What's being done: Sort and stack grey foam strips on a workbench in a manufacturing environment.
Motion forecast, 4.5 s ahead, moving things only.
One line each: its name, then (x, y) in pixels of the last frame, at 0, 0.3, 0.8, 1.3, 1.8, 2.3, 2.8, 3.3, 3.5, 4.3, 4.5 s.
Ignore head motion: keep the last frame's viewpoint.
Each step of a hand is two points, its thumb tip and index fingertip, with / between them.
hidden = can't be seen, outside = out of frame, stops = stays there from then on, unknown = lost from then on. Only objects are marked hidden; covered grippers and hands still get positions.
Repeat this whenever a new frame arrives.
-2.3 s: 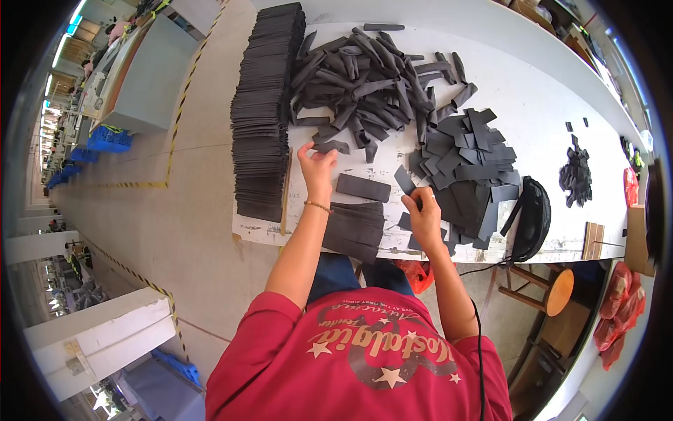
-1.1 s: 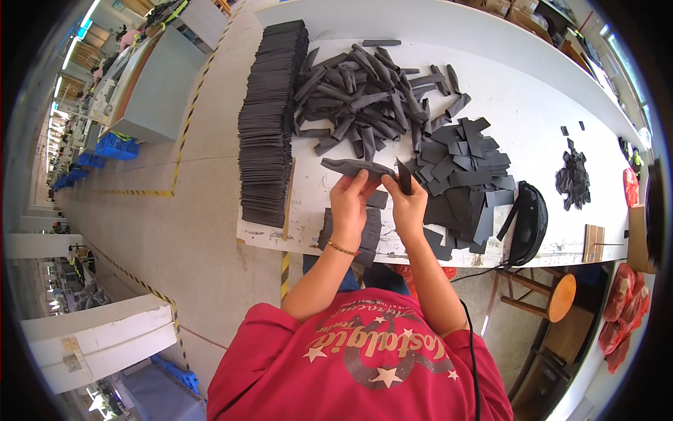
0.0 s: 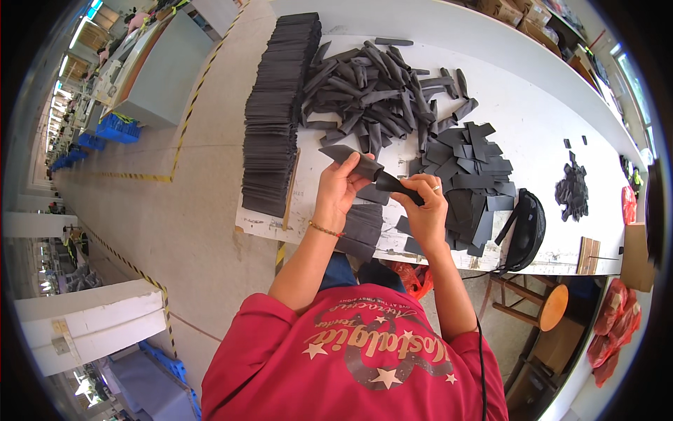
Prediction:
grey fabric sleeve: (352, 161) (355, 164) (337, 157) (340, 165) (340, 167) (341, 167) (337, 167) (362, 170) (355, 178) (363, 188) (369, 194)
flat dark insert strip: (399, 188) (392, 179) (379, 189) (381, 196) hidden hidden hidden hidden hidden hidden hidden
left hand: (355, 154)/(359, 155) (359, 157)/(364, 157) (367, 158)/(380, 153) (370, 167)/(388, 163) (351, 157)/(369, 150) (353, 158)/(371, 151) (341, 154)/(360, 145) (329, 155)/(340, 150) (323, 163)/(330, 160) (343, 170)/(345, 172) (358, 168)/(351, 166)
right hand: (395, 196)/(405, 185) (400, 187)/(406, 182) (380, 202)/(388, 185) (379, 203)/(384, 189) (385, 194)/(388, 190) (382, 191)/(385, 187) (408, 177)/(402, 177) (388, 184)/(392, 182) (386, 189)/(389, 186) (384, 190)/(388, 192) (389, 199)/(400, 198)

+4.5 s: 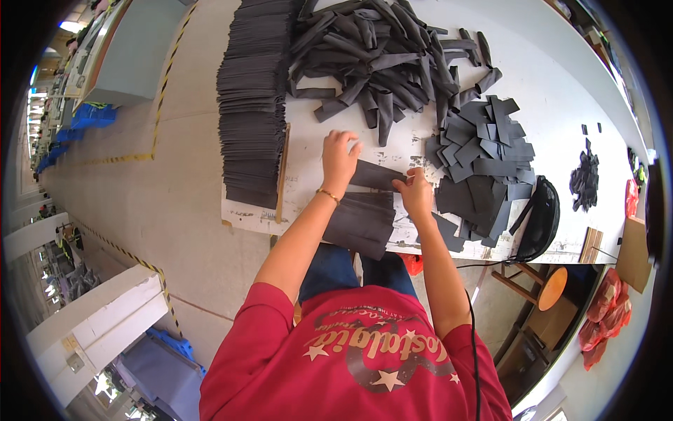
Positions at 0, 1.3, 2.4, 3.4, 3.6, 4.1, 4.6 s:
grey fabric sleeve: (376, 177) (389, 191) stops
grey fabric sleeve: (385, 119) (364, 159) (375, 175) (365, 192) (373, 197) (370, 196) (368, 202)
flat dark insert strip: hidden (423, 185) (419, 193) (415, 198) (414, 201) hidden hidden
left hand: (363, 145)/(355, 142) (362, 150)/(362, 148) (397, 165)/(400, 147) (373, 154)/(392, 147) (378, 158)/(400, 153) (378, 158)/(401, 156) (379, 165)/(393, 165)
right hand: (399, 181)/(411, 180) (419, 203)/(438, 198) (411, 204)/(429, 178) (414, 214)/(422, 210) (417, 213)/(424, 211) (416, 213)/(424, 209) (408, 226)/(417, 219)

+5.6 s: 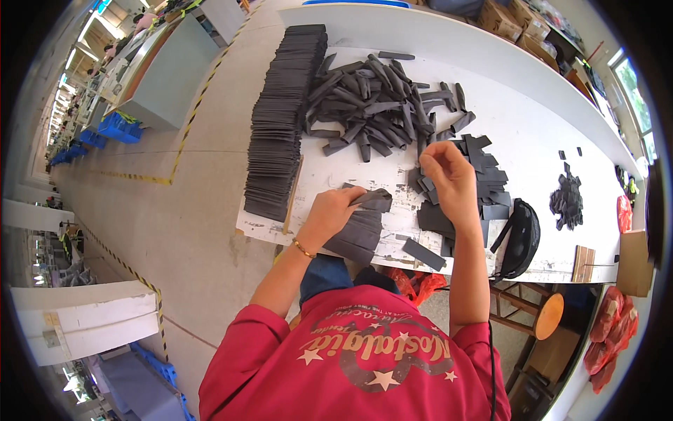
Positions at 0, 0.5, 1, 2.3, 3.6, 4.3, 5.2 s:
grey fabric sleeve: (363, 198) (366, 192) (344, 185) (331, 183) (333, 181) (351, 187) (363, 189)
left hand: (363, 204)/(365, 194) (371, 199)/(367, 199) (354, 175)/(367, 181) (333, 166)/(350, 168) (328, 165)/(346, 159) (323, 166)/(334, 162) (344, 179)/(348, 177)
right hand: (416, 168)/(417, 159) (407, 172)/(408, 159) (363, 233)/(380, 208) (368, 215)/(370, 210) (384, 187)/(378, 192) (382, 194)/(385, 193) (384, 200)/(387, 201)

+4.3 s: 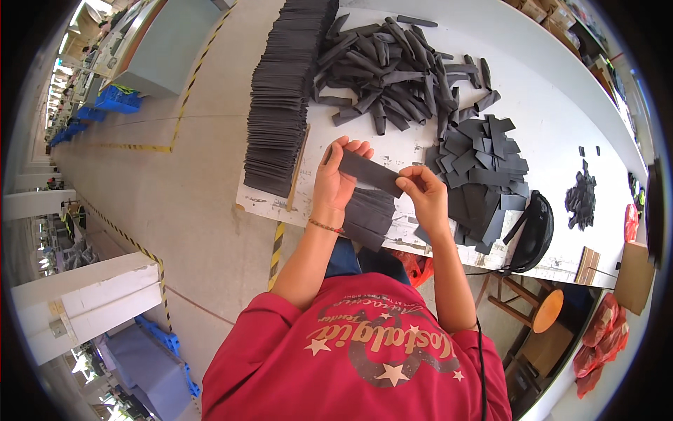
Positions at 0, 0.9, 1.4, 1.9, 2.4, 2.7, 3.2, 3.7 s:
grey fabric sleeve: (367, 171) (377, 168) (380, 176) stops
grey fabric sleeve: (379, 119) (379, 119) (379, 119) (379, 119) (379, 133) (368, 133) (365, 126) (348, 126)
flat dark insert strip: (425, 235) (425, 235) (425, 235) (428, 234) (441, 207) (428, 184) (409, 166) (423, 160)
left hand: (334, 143)/(346, 138) (356, 154)/(360, 152) (360, 160)/(360, 157) (351, 115)/(348, 110) (370, 138)/(371, 137) (376, 138)/(376, 128) (386, 143)/(385, 137) (358, 127)/(362, 126)
right hand: (400, 179)/(404, 177) (399, 181)/(402, 182) (406, 181)/(409, 179) (424, 249)/(434, 231) (442, 216)/(445, 206) (414, 202)/(429, 195) (404, 181)/(419, 148) (418, 176)/(421, 152)

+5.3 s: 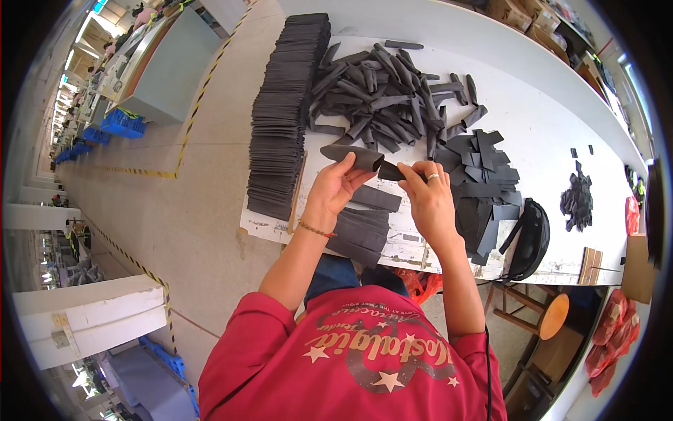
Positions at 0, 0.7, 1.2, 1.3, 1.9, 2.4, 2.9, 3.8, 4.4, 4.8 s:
grey fabric sleeve: (352, 157) (349, 153) (339, 151) (340, 154) (339, 166) (336, 164) (343, 167) stops
flat dark insert strip: (392, 172) (391, 167) (382, 164) (383, 172) (381, 189) (380, 189) (385, 187) hidden hidden hidden
left hand: (350, 154)/(361, 156) (354, 154)/(362, 152) (366, 162)/(369, 150) (365, 157)/(368, 144) (375, 161)/(382, 171) (374, 163)/(381, 169) (353, 152)/(370, 146) (363, 152)/(380, 149) (342, 144)/(358, 138) (342, 144)/(357, 138)
right hand: (403, 184)/(403, 166) (404, 180)/(404, 160) (393, 181)/(397, 157) (383, 184)/(389, 161) (385, 202)/(388, 189) (391, 206)/(395, 193) (391, 199)/(396, 195) (384, 193)/(388, 189) stops

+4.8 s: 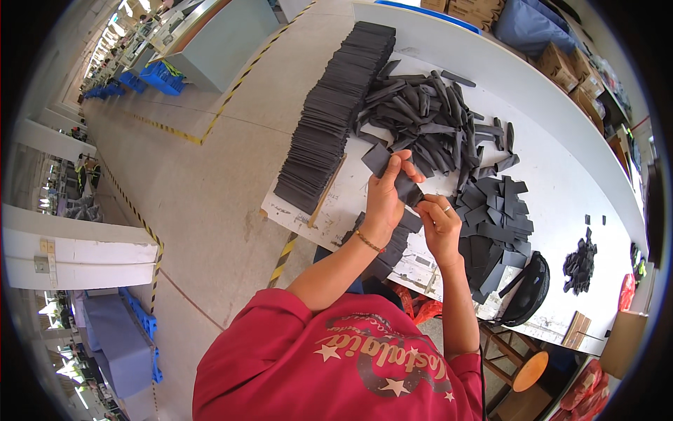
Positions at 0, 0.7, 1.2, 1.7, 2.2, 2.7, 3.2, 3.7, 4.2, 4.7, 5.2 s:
grey fabric sleeve: (393, 175) (381, 165) (386, 170) (346, 143) (360, 148) (395, 171) (407, 185) (426, 219) (420, 231) (424, 223) (427, 220)
left hand: (396, 156)/(410, 154) (362, 140)/(381, 133) (382, 150)/(399, 143) (322, 123)/(339, 112) (338, 126)/(355, 116) (375, 148)/(386, 144) (386, 158)/(385, 159) (418, 198)/(419, 196) (420, 192)/(421, 197) (420, 215)/(417, 215) (420, 213)/(421, 215)
right hand: (420, 208)/(423, 205) (438, 216)/(438, 219) (414, 193)/(413, 193) (442, 210)/(441, 211) (426, 201)/(432, 194) (420, 204)/(428, 200) (417, 215)/(422, 205) (437, 202)/(431, 199) (432, 210)/(431, 213) (439, 207)/(438, 209) (434, 219)/(431, 218)

